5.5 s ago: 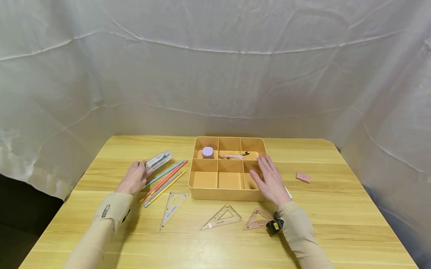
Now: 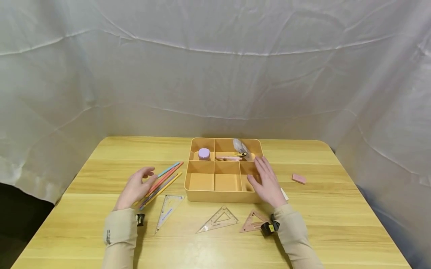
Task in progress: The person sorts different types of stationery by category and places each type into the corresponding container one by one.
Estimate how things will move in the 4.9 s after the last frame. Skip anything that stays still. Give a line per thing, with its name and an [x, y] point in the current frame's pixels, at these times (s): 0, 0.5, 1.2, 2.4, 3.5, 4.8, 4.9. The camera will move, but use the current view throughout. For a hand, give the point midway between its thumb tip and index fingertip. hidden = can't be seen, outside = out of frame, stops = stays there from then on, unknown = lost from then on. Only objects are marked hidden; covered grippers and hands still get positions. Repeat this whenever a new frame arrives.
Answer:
light blue pencil: [164, 173] [164, 173] [158, 176] [157, 178] [148, 164] [163, 143] [166, 145]
left hand: [157, 172] [153, 180] [149, 184] [145, 187] [141, 178] [147, 156] [151, 157]

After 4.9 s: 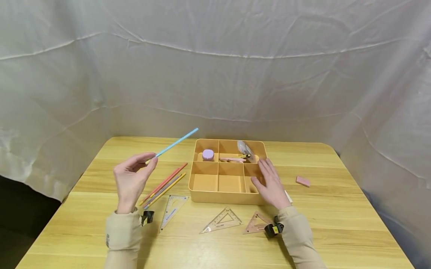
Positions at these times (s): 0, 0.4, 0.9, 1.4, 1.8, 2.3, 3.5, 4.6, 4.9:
light blue pencil: [172, 146] [182, 161] [189, 171] [194, 175] [197, 178] [197, 180] [199, 183] stops
left hand: [156, 157] [172, 165] [180, 173] [188, 177] [192, 180] [193, 183] [192, 188] [166, 186] [164, 192]

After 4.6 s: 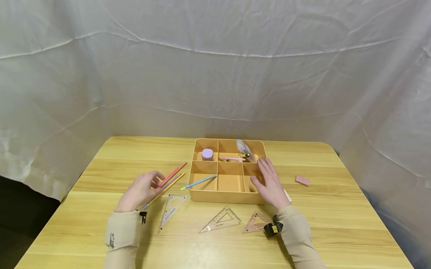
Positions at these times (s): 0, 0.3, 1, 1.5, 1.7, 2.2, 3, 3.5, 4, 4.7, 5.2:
yellow pencil: [166, 188] [166, 188] [166, 188] [166, 190] [166, 191] [166, 191] [166, 191] [166, 188] [167, 178] [166, 168] [168, 159]
left hand: [166, 185] [164, 192] [162, 194] [163, 197] [163, 196] [163, 196] [164, 196] [164, 194] [166, 185] [167, 175] [163, 165]

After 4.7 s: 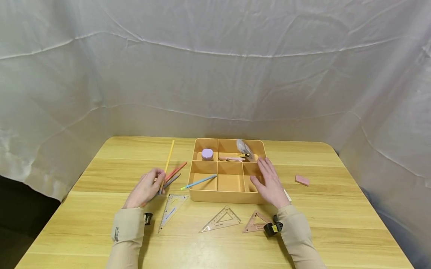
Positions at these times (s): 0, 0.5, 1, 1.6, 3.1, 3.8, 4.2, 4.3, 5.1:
yellow pencil: [166, 167] [168, 158] [164, 151] [175, 162] [191, 175] [193, 180] [194, 182] stops
left hand: [167, 175] [163, 165] [160, 157] [173, 165] [188, 179] [189, 184] [191, 185] [192, 185] [186, 179]

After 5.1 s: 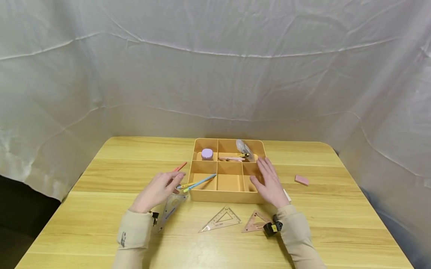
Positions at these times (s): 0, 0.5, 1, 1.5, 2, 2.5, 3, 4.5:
lavender-gray pencil: [165, 186] [165, 186] [165, 186] [162, 192] [162, 191] [163, 190] [163, 187] [155, 174]
left hand: [186, 179] [169, 188] [161, 194] [158, 198] [159, 197] [160, 196] [161, 194] [158, 182]

